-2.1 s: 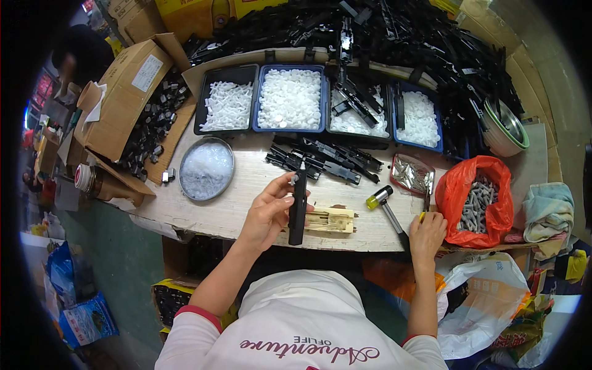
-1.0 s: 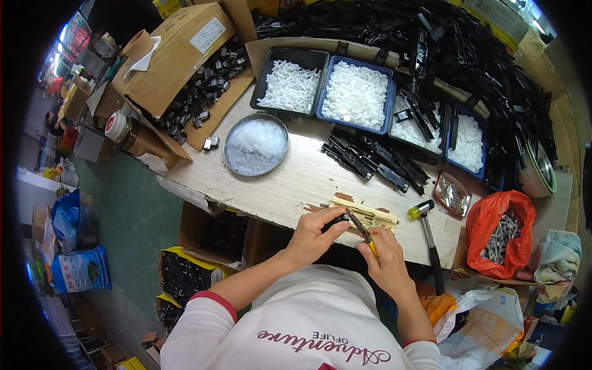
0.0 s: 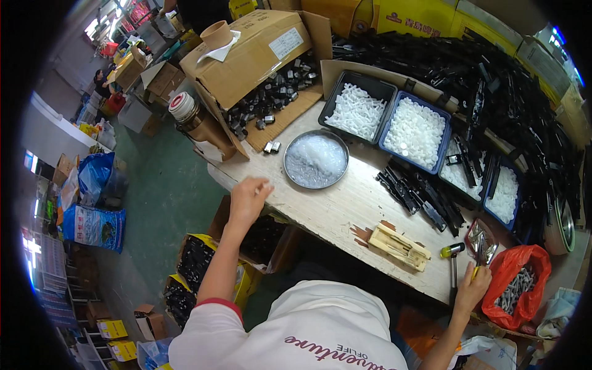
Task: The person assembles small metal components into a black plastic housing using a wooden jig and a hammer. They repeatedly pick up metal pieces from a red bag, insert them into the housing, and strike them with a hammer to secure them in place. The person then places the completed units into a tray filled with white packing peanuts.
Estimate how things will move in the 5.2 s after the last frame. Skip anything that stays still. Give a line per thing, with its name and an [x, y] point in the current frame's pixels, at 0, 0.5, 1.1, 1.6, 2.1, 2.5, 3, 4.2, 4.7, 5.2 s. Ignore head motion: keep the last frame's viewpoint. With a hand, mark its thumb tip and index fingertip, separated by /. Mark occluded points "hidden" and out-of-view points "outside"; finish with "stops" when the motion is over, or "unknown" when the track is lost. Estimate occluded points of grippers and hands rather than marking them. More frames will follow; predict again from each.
yellow-handled pliers: [479, 260] [489, 268] stops
black plastic housing: hidden hidden hidden [462, 163] [469, 182] [399, 245] [395, 243] [402, 248] stops
small black and silver cap: [268, 148] [267, 150] [271, 153] [299, 174] [314, 181] [363, 224] [378, 235] [382, 237] stops
small white plastic gear: hidden hidden hidden hidden hidden hidden hidden hidden [416, 141] [413, 163]
left hand: [271, 190]/[266, 181] [267, 155]/[267, 147] [270, 161]/[269, 150] [297, 181]/[298, 171] [311, 190]/[314, 178] [361, 232]/[365, 219] [375, 242]/[382, 231] [419, 163]/[411, 156] [417, 148]/[415, 143] [411, 161]/[416, 160]
right hand: [470, 266]/[475, 269] [472, 221]/[474, 213] [464, 120]/[474, 111] [457, 181]/[469, 159] [474, 199]/[473, 187] [409, 262]/[406, 252] [403, 259]/[397, 250] [476, 245]/[479, 241] [477, 238]/[477, 235] [464, 235]/[465, 232]

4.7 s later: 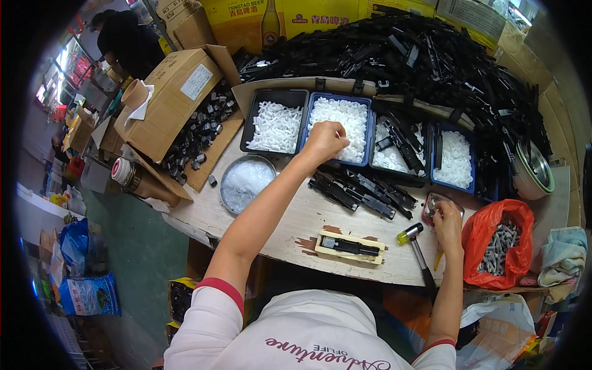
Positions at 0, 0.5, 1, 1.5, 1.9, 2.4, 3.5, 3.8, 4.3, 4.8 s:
small white plastic gear: [343, 137] [338, 162] [345, 229] [341, 237] [339, 235] [343, 244] hidden hidden hidden hidden
small white plastic gear: hidden hidden hidden hidden hidden hidden hidden [388, 143] [362, 230] [353, 240]
thin metal pin: hidden [420, 211] [350, 226] [343, 237] [345, 235] hidden hidden hidden hidden hidden
thin metal pin: hidden hidden hidden hidden hidden hidden hidden hidden [372, 226] [357, 238]
left hand: [345, 144]/[342, 139] [335, 161]/[341, 158] [338, 228]/[347, 224] [338, 238]/[346, 227] [333, 238]/[340, 227] [335, 242]/[339, 231] [387, 154]/[386, 152] [385, 150]/[383, 150] [359, 231]/[367, 226] [350, 239]/[355, 237]
right hand: [439, 212]/[439, 208] [419, 216]/[419, 212] [360, 233]/[356, 225] [353, 244]/[347, 239] [350, 237]/[351, 232] [350, 244]/[353, 243] [436, 214]/[438, 210] [443, 213]/[443, 209] [386, 227]/[383, 223] [366, 239]/[361, 236]

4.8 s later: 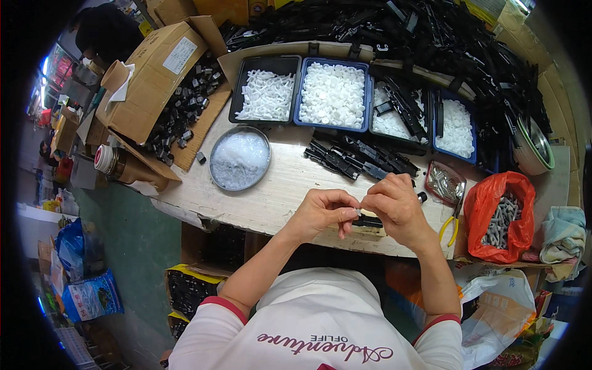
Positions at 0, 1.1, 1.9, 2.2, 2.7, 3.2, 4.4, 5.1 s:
small white plastic piece: hidden hidden hidden hidden [443, 131] [414, 140] [358, 201] [350, 217]
thin metal pin: hidden hidden hidden hidden hidden [418, 141] [361, 198] hidden
left hand: [354, 211]/[358, 209] [343, 225]/[347, 212] [443, 147]/[442, 142] [440, 144]/[441, 142] [442, 132]/[441, 131] [409, 140]/[405, 139] [348, 201]/[353, 196] [342, 220]/[343, 213]
right hand: [370, 210]/[366, 206] [374, 219]/[372, 213] [434, 191]/[434, 184] [441, 188]/[441, 182] [467, 161]/[466, 155] [428, 147]/[427, 146] [364, 193]/[362, 196] [364, 221]/[366, 218]

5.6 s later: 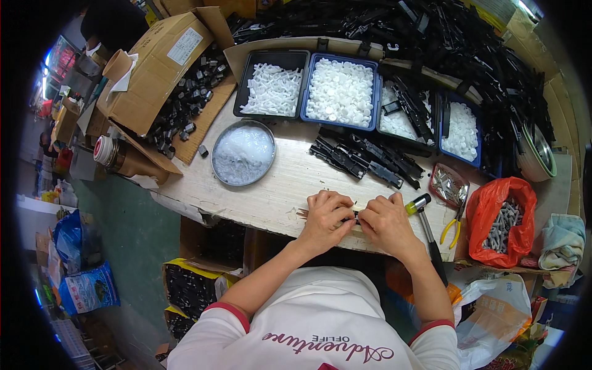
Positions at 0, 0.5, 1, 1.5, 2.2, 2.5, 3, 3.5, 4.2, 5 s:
white plastic plunger: hidden hidden hidden hidden [283, 82] [270, 75] [248, 166] [245, 165] [334, 204] [354, 217]
gray plastic cylinder: hidden hidden hidden hidden hidden hidden [510, 210] [465, 208] [355, 205] [378, 222]
left hand: [351, 223]/[349, 220] [351, 222]/[351, 217] [356, 225]/[358, 219] [298, 111]/[295, 106] [284, 86]/[285, 84] [270, 75]/[272, 73] [247, 168]/[247, 166] [250, 169]/[250, 165] [331, 208]/[330, 202] [352, 224]/[354, 207]
right hand: [364, 223]/[364, 220] [369, 220]/[368, 216] [502, 220]/[506, 215] [499, 218]/[502, 211] [498, 217]/[502, 211] [505, 214]/[508, 210] [507, 215]/[508, 211] [463, 215]/[466, 208] [360, 213]/[363, 203] [392, 225]/[392, 222]

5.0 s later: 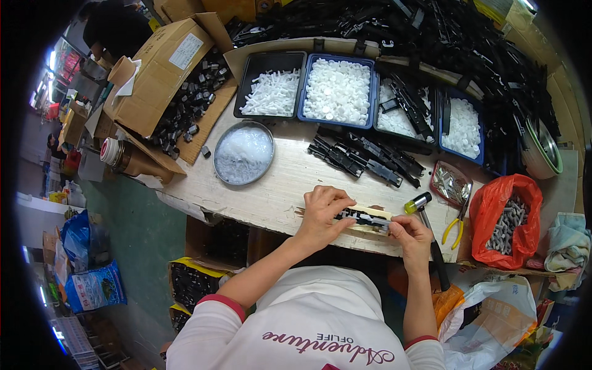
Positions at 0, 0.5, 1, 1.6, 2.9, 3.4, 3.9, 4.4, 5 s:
yellow-tipped hammer: [427, 227] [427, 227] [427, 227] [427, 227] [427, 227] [427, 227] [427, 227] [426, 222] [408, 243]
black plastic housing cover: hidden hidden hidden hidden [384, 195] [365, 212] [362, 218] stops
left hand: [350, 223]/[352, 205] [353, 224]/[355, 206] [354, 223]/[355, 206] [350, 223]/[352, 223] [366, 224]/[366, 205] [338, 223]/[350, 206] [336, 224]/[352, 212] [336, 222]/[353, 212] [331, 223]/[359, 218]
right hand: [391, 224]/[391, 221] [383, 225]/[384, 222] [382, 224]/[383, 223] [382, 220]/[387, 221] [375, 193]/[379, 200] [396, 221]/[394, 222] [415, 219]/[416, 223] [422, 223]/[426, 222] [403, 236]/[405, 226]

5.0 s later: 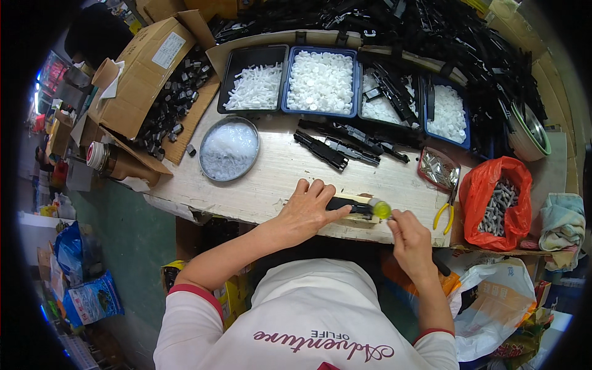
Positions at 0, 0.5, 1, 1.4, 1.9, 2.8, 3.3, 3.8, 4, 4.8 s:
yellow-handled pliers: [449, 206] [449, 206] [449, 206] [449, 206] [449, 206] [438, 213] [348, 217] [324, 232] [366, 209] [457, 177]
yellow-tipped hammer: [401, 228] [401, 227] [392, 223] [380, 208] [392, 205] [409, 211] stops
black plastic housing: [349, 208] [349, 208] [349, 208] [349, 208] [349, 208] [319, 217] [317, 210] [282, 250] [233, 240] hidden
black plastic housing cover: [349, 204] [349, 206] [344, 204] [339, 203] [347, 205] [319, 216] [314, 210] [278, 250] [230, 239] hidden
small black and silver cap: hidden hidden hidden hidden [319, 201] [332, 188] [325, 205] [300, 227] [250, 235] hidden
left hand: [321, 214]/[349, 208] [329, 214]/[351, 209] [319, 208]/[340, 181] [321, 212]/[324, 178] [320, 221]/[320, 185] [329, 195]/[336, 186] [330, 212]/[331, 201] [293, 227]/[302, 233] [252, 243]/[244, 226] [191, 162]/[188, 153]
right hand: [394, 223]/[395, 213] [383, 222]/[389, 218] [373, 214]/[382, 216] [353, 194]/[362, 196] [385, 194]/[387, 197] [429, 214]/[434, 219] [347, 236]/[357, 230] [335, 245]/[344, 239] [363, 219]/[372, 215] [424, 141]/[425, 130]

